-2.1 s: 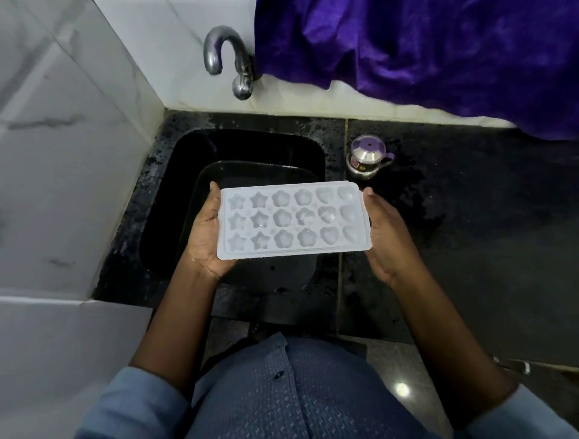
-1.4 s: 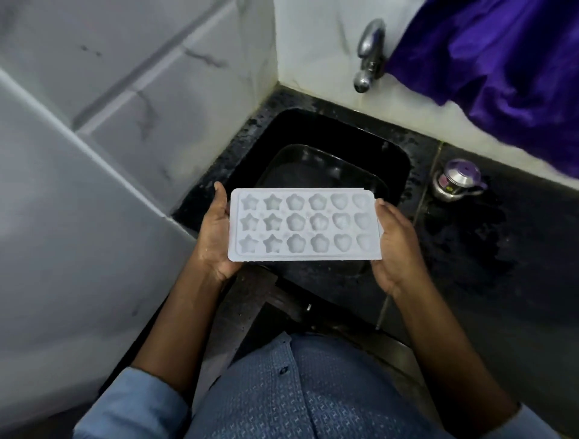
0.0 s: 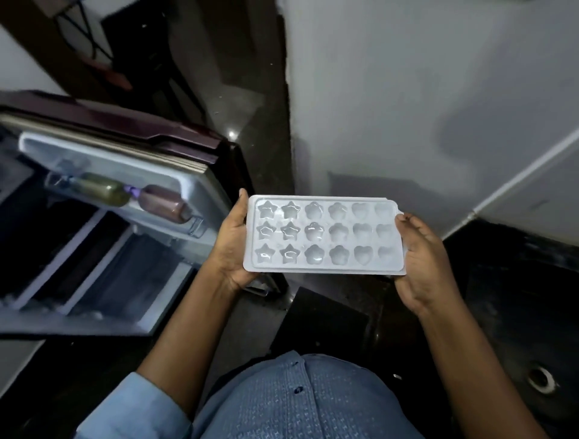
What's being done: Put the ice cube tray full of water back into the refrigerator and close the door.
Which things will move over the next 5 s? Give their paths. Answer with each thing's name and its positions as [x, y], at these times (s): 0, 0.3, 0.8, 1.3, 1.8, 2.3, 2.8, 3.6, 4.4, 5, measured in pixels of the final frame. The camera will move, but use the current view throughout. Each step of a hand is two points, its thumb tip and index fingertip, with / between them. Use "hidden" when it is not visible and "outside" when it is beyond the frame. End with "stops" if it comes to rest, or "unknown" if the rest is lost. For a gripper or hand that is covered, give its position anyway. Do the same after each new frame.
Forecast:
white ice cube tray: [325, 234] [260, 260] [133, 315] [47, 324] [4, 307] outside outside outside outside outside
left hand: [246, 191]/[297, 209] [168, 233]/[220, 238] [18, 325]/[89, 305] outside outside outside outside outside outside outside
right hand: [394, 217]/[385, 213] [328, 226]/[317, 224] [188, 260]/[187, 260] [100, 261]/[84, 265] [59, 249]/[37, 251] [33, 237]/[15, 236] [30, 207]/[11, 203] outside outside outside

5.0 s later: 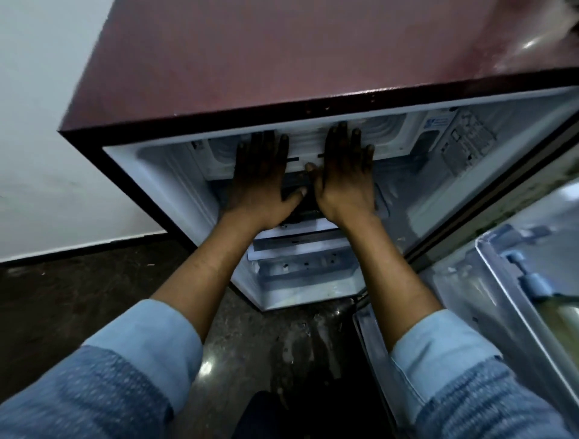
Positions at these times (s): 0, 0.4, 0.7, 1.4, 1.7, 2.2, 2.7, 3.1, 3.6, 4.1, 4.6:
maroon refrigerator door: [507, 299] [507, 299] [507, 299] [507, 299] [507, 299] [510, 332] [447, 304] [406, 275] [388, 244] [382, 238] [390, 240]
left hand: [303, 186]/[282, 137] [311, 249]/[287, 189] [314, 283]/[290, 208] outside unknown
right hand: [313, 165]/[337, 133] [329, 230]/[355, 194] [348, 276]/[386, 226] outside unknown

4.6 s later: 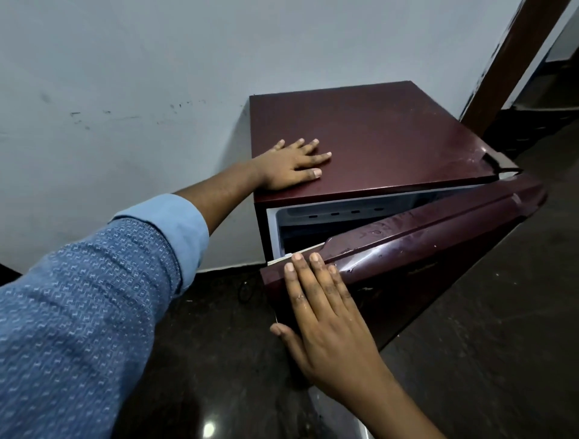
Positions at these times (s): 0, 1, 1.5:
maroon refrigerator door: [403, 276] [386, 266] [391, 256]
right hand: [277, 317]/[295, 263] [288, 300]/[288, 303] [279, 283]/[285, 288]

